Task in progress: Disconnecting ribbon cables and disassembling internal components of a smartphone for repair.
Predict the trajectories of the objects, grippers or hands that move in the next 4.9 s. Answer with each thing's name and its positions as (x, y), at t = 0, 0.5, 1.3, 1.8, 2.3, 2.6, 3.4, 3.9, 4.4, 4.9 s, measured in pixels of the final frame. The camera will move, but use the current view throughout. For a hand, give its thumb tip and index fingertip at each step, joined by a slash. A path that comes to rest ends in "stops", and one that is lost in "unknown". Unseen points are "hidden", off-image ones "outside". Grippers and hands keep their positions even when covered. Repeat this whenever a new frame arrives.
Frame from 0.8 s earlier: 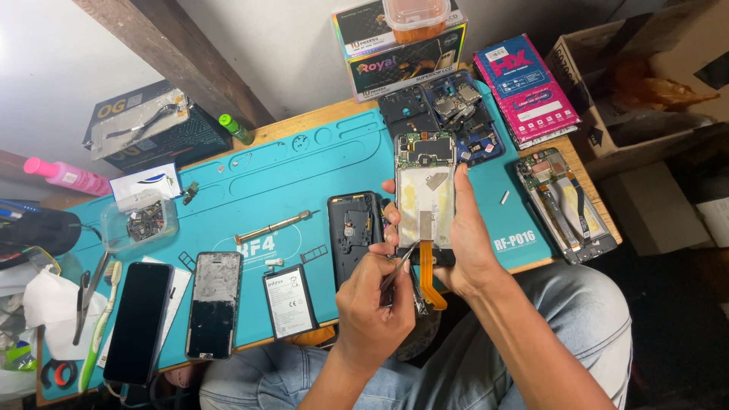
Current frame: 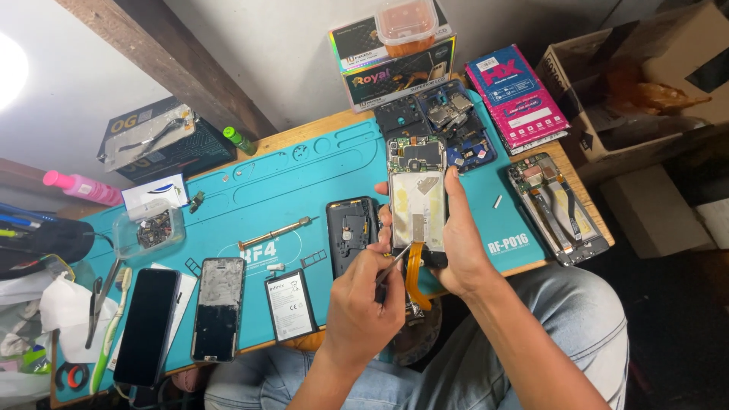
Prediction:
opened smartphone with orange ribbon cable: (417, 202) (431, 194) (431, 198) (429, 195) (408, 182) (406, 184) (403, 186) stops
metal tweezers: (388, 269) (362, 283) (399, 293) (370, 266) (373, 263) (375, 259) (374, 260) stops
left hand: (394, 267)/(388, 276) (412, 269)/(398, 271) (440, 279)/(425, 285) (375, 270)/(379, 247) (378, 259)/(377, 256) (381, 256)/(379, 254) (379, 255)/(377, 255) (377, 260)/(378, 264) (377, 259)/(381, 265) (377, 258)/(374, 258)
right hand: (451, 166)/(377, 189) (472, 159)/(389, 172) (456, 166)/(392, 171) (446, 188)/(389, 189) (403, 245)/(385, 172) (399, 248)/(381, 175) (399, 253)/(378, 179) (397, 247)/(380, 175) (397, 253)/(380, 176) (396, 254)/(378, 178)

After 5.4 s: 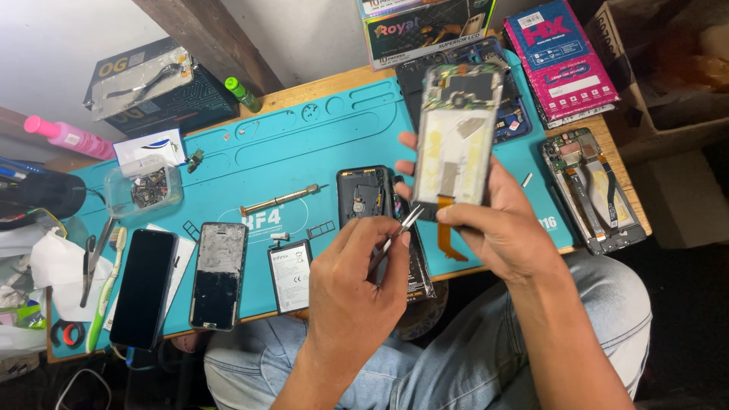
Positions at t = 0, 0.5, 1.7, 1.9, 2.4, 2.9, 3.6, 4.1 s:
opened smartphone with orange ribbon cable: (456, 145) (678, 102) (726, 102) (713, 103) (693, 107) (693, 105) (518, 114) (475, 155)
metal tweezers: (394, 237) (455, 234) (459, 224) (460, 256) (460, 270) (458, 266) (334, 143) (228, 298)
left hand: (401, 238)/(399, 237) (460, 233)/(455, 239) (478, 229)/(459, 234) (470, 254)/(458, 262) (463, 266)/(450, 272) (471, 264)/(454, 269) (360, 133)/(345, 152) (257, 279)/(246, 306)
right hand: (440, 215)/(433, 128) (593, 168)/(641, 75) (650, 157)/(697, 83) (643, 155)/(687, 77) (622, 160)/(669, 78) (622, 159)/(667, 78) (491, 175)/(495, 94) (455, 210)/(455, 127)

